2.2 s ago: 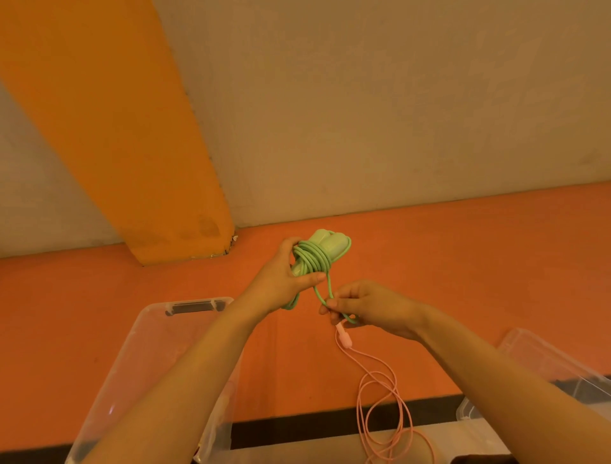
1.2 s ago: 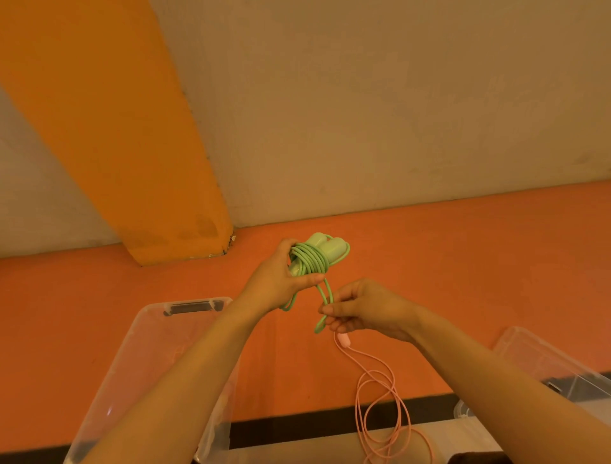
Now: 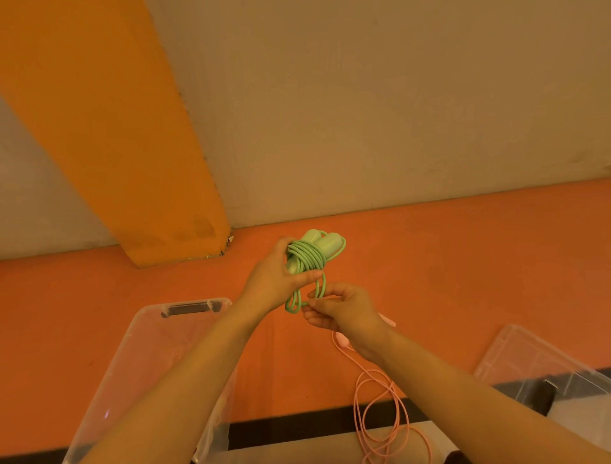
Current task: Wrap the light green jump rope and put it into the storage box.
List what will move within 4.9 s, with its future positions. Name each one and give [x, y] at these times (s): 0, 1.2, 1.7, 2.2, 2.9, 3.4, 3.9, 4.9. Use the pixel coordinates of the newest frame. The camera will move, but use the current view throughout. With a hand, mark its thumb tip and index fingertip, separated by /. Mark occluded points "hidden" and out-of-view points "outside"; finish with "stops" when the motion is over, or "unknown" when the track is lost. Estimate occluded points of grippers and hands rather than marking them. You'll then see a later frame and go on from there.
right hand: [309, 302]/[308, 299] [309, 313]/[304, 294] [321, 309]/[310, 288] [328, 309]/[318, 303] [323, 310]/[312, 295] [324, 302]/[314, 285] [328, 300]/[316, 283] [330, 304]/[317, 284]

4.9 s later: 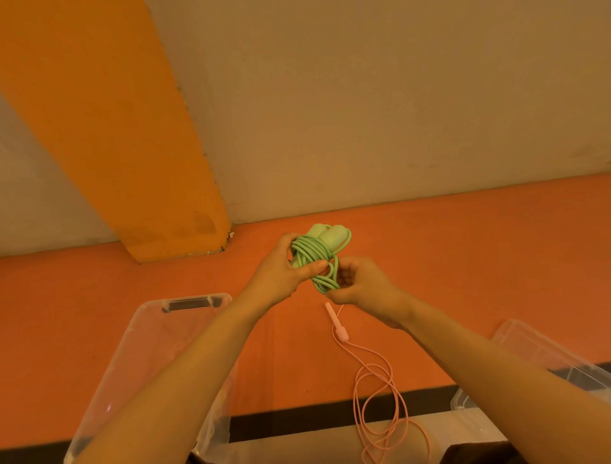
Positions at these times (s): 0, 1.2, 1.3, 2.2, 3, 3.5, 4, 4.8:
light green jump rope: [313, 251] [310, 245] [311, 246] [307, 244] [305, 242] [300, 238] [302, 238] [312, 244]
left hand: [326, 261]/[309, 240] [322, 255]/[305, 233] [321, 256]/[305, 234] [320, 255]/[301, 232] [320, 253]/[299, 231] [312, 245]/[293, 228] [315, 247]/[296, 226] [325, 255]/[304, 231]
right hand: [328, 299]/[315, 279] [328, 291]/[321, 277] [326, 289]/[319, 276] [316, 295]/[309, 280] [319, 285]/[315, 279] [321, 288]/[314, 268] [347, 276]/[341, 259] [349, 267]/[346, 260]

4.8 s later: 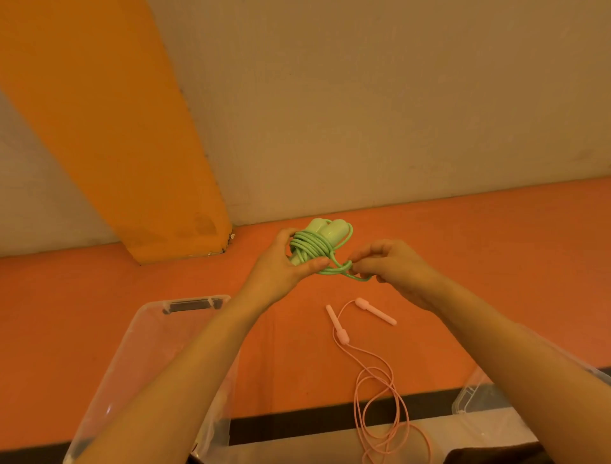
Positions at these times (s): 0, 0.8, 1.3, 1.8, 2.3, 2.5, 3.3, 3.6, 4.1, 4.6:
light green jump rope: [314, 246] [303, 243] [302, 245] [314, 245] [311, 242] [311, 240] [333, 263] [335, 275] [344, 291] [335, 300]
left hand: [327, 257]/[306, 233] [317, 250]/[296, 234] [316, 252]/[294, 235] [324, 254]/[307, 234] [323, 251]/[306, 231] [325, 250]/[307, 228] [340, 289]/[334, 241] [339, 310]/[338, 250] [345, 324]/[353, 261] [337, 325]/[333, 271]
right hand: [351, 269]/[348, 263] [329, 280]/[332, 288] [337, 290]/[332, 305] [343, 280]/[357, 275] [342, 276]/[343, 283] [348, 275]/[353, 279] [382, 241]/[385, 245] [376, 244]/[380, 245] [376, 247]/[383, 249] [344, 270]/[342, 273]

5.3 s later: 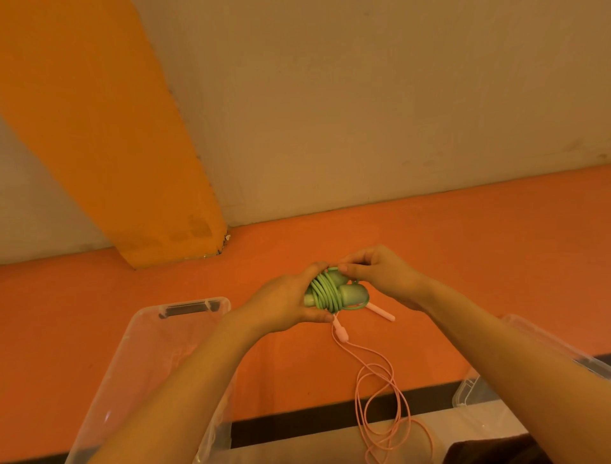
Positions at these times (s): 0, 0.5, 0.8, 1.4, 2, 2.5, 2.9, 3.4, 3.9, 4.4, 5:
light green jump rope: [328, 291] [327, 289] [326, 285] [323, 275] [319, 275] [320, 274] [316, 260] [313, 258] [318, 257] [327, 263] [237, 308]
left hand: [334, 314]/[331, 258] [334, 313]/[330, 262] [333, 308]/[324, 258] [332, 298]/[323, 254] [330, 299]/[319, 255] [331, 297]/[318, 254] [327, 279]/[306, 239] [325, 273]/[301, 239] [329, 273]/[296, 231] [322, 270]/[316, 252] [220, 302]/[228, 291]
right hand: [340, 267]/[333, 271] [346, 272]/[335, 266] [353, 270]/[352, 272] [359, 281]/[356, 261] [354, 282]/[357, 272] [351, 279]/[358, 271] [342, 259]/[349, 260] [325, 268]/[333, 270] [321, 267]/[325, 263] [324, 271]/[321, 260] [237, 316]/[254, 295]

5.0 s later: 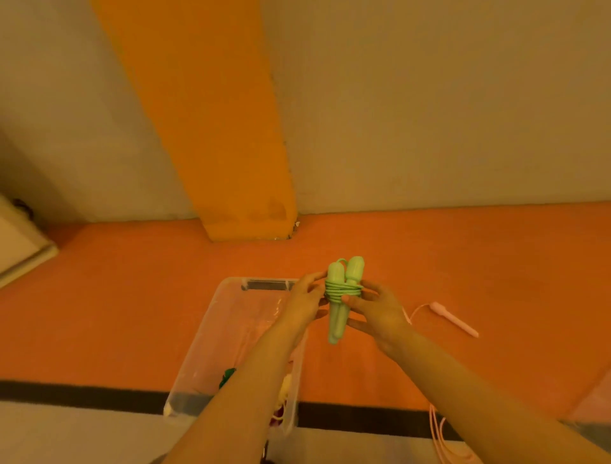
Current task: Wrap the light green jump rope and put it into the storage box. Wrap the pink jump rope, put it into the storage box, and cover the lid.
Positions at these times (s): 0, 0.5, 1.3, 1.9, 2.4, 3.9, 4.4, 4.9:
light green jump rope: [343, 291] [263, 318] [271, 331] [275, 338] [272, 341] stops
left hand: [325, 282]/[333, 273] [250, 314]/[255, 305] [261, 330]/[266, 322] [262, 333]/[262, 328] [258, 321]/[258, 314] [424, 289]/[411, 277] [422, 311]/[418, 301] [407, 312]/[412, 305]
right hand: [341, 299]/[354, 282] [258, 327]/[266, 312] [268, 337]/[269, 331] [272, 342]/[278, 335] [275, 317]/[278, 310] [481, 301]/[483, 288] [461, 327]/[463, 319] [432, 332]/[435, 322]

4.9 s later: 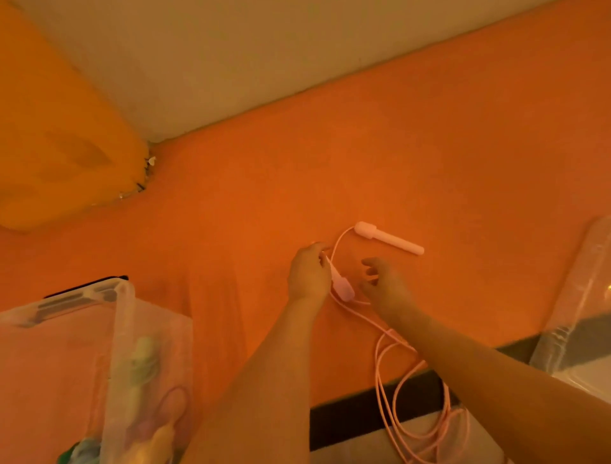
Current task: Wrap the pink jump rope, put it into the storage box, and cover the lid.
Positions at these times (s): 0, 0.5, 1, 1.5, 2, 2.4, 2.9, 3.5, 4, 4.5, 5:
pink jump rope: [384, 335] [387, 336] [391, 334] [384, 329] [327, 279] [324, 279] [297, 259] hidden hidden hidden outside
left hand: [319, 259]/[327, 243] [334, 278]/[336, 268] [325, 290]/[326, 280] [311, 273]/[301, 284] [312, 269]/[306, 273] [325, 286]/[316, 271] [291, 302]/[291, 278] unknown
right hand: [361, 277]/[363, 258] [379, 258]/[376, 247] [398, 268]/[397, 265] [357, 285]/[361, 282] [310, 322]/[313, 311] [347, 295]/[342, 298] [321, 209]/[312, 215] unknown

